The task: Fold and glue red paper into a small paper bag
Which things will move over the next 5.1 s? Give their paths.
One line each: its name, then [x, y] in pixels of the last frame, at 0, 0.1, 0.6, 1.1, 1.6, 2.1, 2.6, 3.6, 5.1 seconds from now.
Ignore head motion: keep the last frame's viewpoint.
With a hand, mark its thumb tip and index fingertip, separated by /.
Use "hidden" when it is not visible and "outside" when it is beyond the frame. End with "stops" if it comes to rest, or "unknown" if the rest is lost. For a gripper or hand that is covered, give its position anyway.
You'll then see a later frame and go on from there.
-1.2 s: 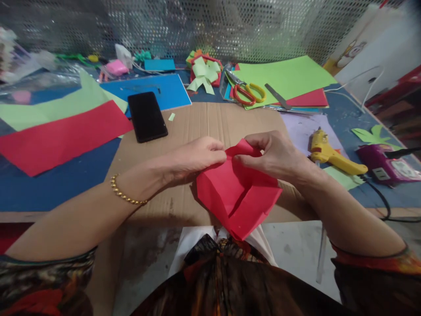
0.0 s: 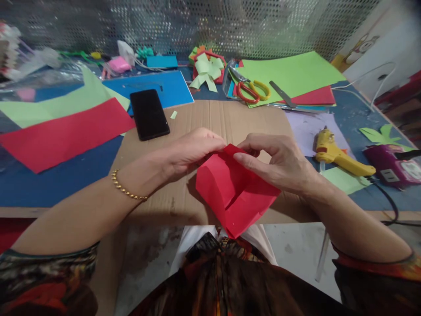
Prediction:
folded red paper bag: [236, 190] [234, 191] [238, 197] [239, 198] [235, 199] [232, 196] [233, 196] [237, 201] [236, 202]
left hand: [226, 156]/[221, 160] [223, 153]/[220, 157] [233, 158]/[244, 149] [227, 165]/[221, 166] [221, 164]/[208, 167] [220, 161]/[217, 165] [226, 155]/[214, 160] [228, 158]/[212, 166] [222, 160]/[213, 164]
right hand: [230, 155]/[234, 163] [230, 158]/[231, 165] [236, 138]/[243, 155] [229, 154]/[238, 165] [232, 151]/[236, 162] [236, 155]/[230, 160] [239, 160]/[228, 167] [228, 157]/[244, 169] [235, 162]/[239, 171]

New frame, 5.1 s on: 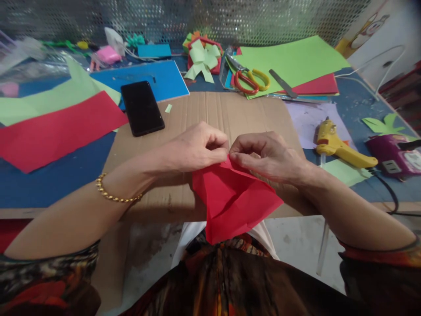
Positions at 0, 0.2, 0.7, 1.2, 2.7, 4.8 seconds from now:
folded red paper bag: [234, 197] [234, 198] [233, 187] [230, 186] [230, 188] [227, 190]
left hand: [219, 155]/[209, 160] [218, 156]/[209, 160] [222, 156]/[217, 163] [218, 152]/[212, 159] [221, 165]/[219, 167] [218, 160]/[212, 164]
right hand: [233, 157]/[237, 166] [234, 157]/[237, 167] [237, 149]/[240, 158] [233, 154]/[229, 149] [236, 160]/[242, 161] [233, 151]/[242, 161]

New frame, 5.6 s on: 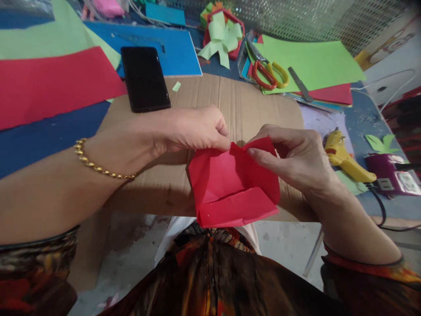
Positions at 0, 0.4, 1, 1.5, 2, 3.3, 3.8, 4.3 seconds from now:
right hand: [246, 150]/[256, 161] [247, 151]/[252, 159] [243, 160]/[237, 165] [240, 167]/[230, 172] [241, 162]/[236, 174] unknown

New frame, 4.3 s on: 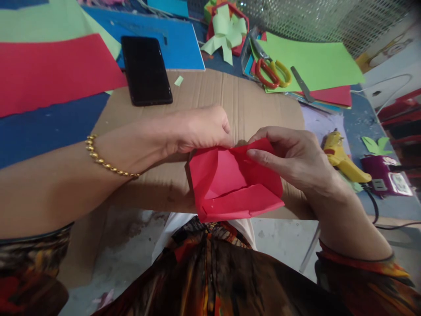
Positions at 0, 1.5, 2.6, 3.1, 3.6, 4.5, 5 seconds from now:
folded red paper bag: [235, 182] [232, 191] [230, 193] [229, 194] [226, 195] [234, 186] [235, 183]
left hand: [226, 148]/[219, 148] [232, 155]/[224, 159] [230, 155]/[222, 157] [231, 154]/[219, 156] [227, 160]/[221, 162] [230, 146]/[219, 153] [228, 147]/[218, 147]
right hand: [242, 151]/[251, 159] [237, 158]/[242, 163] [237, 168]/[247, 173] [240, 166]/[246, 174] [239, 172]/[240, 180] [242, 154]/[246, 162] [243, 145]/[249, 153]

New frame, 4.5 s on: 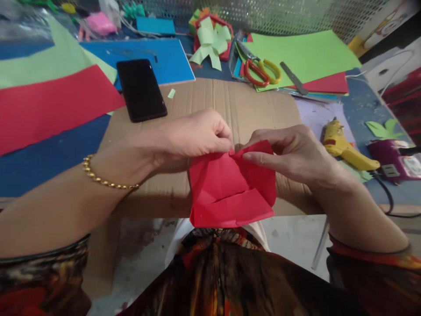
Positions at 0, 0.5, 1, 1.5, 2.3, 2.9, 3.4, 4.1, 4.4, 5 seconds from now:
folded red paper bag: [232, 188] [233, 185] [235, 188] [236, 188] [235, 173] [233, 170] [237, 176] [241, 184] [240, 184] [236, 183]
left hand: [225, 150]/[215, 157] [223, 151]/[213, 152] [231, 160]/[218, 156] [229, 159]/[223, 161] [222, 150]/[233, 148] [223, 147]/[237, 143] [229, 148]/[245, 145] [231, 155]/[247, 152] [234, 158]/[250, 150] [237, 160]/[251, 149]
right hand: [235, 156]/[242, 163] [234, 148]/[244, 154] [236, 148]/[244, 149] [235, 146]/[244, 149] [243, 129]/[252, 147] [239, 149]/[243, 149] [231, 147]/[241, 154] [234, 154]/[251, 160] [238, 154]/[261, 157] [229, 151]/[260, 157]

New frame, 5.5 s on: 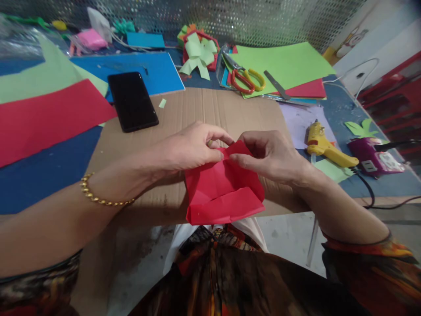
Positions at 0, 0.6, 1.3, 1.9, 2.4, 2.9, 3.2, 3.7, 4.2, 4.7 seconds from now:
folded red paper bag: [224, 186] [222, 188] [224, 191] [217, 193] [220, 171] [224, 179] [221, 180] [211, 191] [215, 195] [214, 188]
right hand: [220, 156]/[244, 162] [220, 161]/[245, 169] [229, 159]/[233, 163] [224, 150]/[229, 151] [228, 153]/[244, 153] [234, 155]/[245, 156] [233, 155]/[245, 158] [217, 155]/[229, 156] [222, 148]/[237, 166] [232, 148]/[236, 167]

